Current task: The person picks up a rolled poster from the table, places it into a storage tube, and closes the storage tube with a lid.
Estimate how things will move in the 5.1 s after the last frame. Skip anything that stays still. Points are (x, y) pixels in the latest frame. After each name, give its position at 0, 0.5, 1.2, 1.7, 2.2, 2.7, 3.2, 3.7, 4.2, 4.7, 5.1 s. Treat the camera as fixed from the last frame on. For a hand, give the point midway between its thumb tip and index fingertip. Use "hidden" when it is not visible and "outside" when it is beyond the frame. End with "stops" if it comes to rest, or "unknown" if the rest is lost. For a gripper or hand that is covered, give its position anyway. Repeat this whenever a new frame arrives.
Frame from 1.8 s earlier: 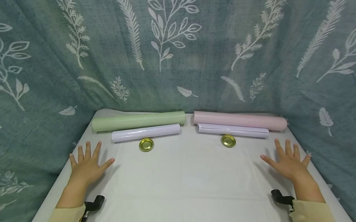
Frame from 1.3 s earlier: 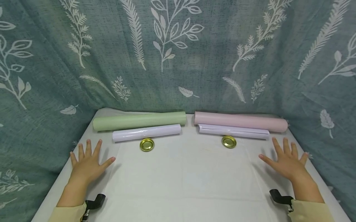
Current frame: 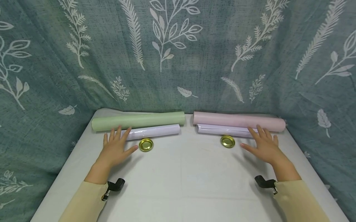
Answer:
right hand: (246, 134) (240, 131) (237, 129) stops

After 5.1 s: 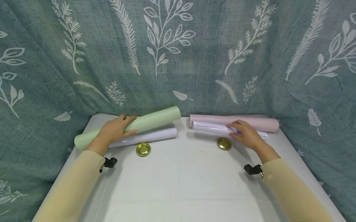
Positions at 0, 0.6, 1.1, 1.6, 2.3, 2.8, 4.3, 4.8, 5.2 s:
light green storage tube: (129, 127) (131, 132) (131, 137) (136, 140) (139, 142) (141, 141) (143, 144) stops
white rolled poster: (230, 131) (231, 126) (230, 124) (224, 128) (216, 129) (213, 129) (203, 134) stops
left hand: (143, 124) (145, 128) (145, 134) (148, 137) (151, 139) (153, 140) (155, 142) stops
right hand: (230, 129) (232, 126) (231, 123) (225, 128) (217, 130) (214, 130) (204, 135) (209, 131) (221, 127)

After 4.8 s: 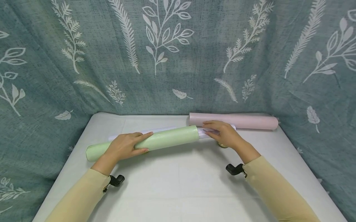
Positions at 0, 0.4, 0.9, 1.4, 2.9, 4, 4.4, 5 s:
right hand: (208, 130) (220, 125) (227, 128) (227, 129) (217, 129) (214, 129) (212, 130) (208, 131)

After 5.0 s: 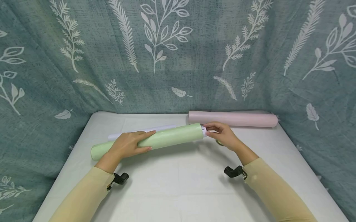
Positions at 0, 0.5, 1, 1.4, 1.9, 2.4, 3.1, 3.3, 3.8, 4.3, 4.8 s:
round gold lid: (220, 143) (220, 143) (220, 143) (220, 143) (220, 143) (220, 143) (222, 139) (222, 139) (222, 138) (224, 138) (222, 135)
right hand: (207, 129) (205, 130) (206, 129) (214, 127) (218, 130) (221, 133) (223, 136) (222, 137) (221, 137) (223, 136) (223, 134)

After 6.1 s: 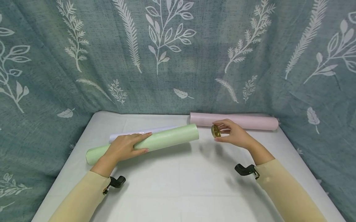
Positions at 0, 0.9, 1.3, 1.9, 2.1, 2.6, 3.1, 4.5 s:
round gold lid: (215, 131) (204, 129) (201, 130) (200, 131) (200, 130) (200, 131) stops
right hand: (217, 131) (207, 129) (204, 129) (202, 130) (203, 130) (203, 130) stops

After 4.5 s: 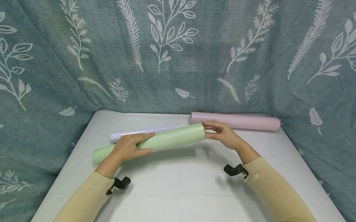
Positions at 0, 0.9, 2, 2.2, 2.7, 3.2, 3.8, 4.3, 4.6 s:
light green storage tube: (150, 143) (150, 143) (150, 144) (150, 144) (149, 143) (145, 135) (136, 126) (133, 121) (133, 121)
left hand: (158, 142) (160, 142) (160, 142) (161, 142) (160, 141) (157, 134) (150, 124) (147, 119) (147, 119)
right hand: (207, 129) (206, 130) (206, 130) (207, 131) (208, 130) (215, 123) (223, 118) (226, 117) (227, 117)

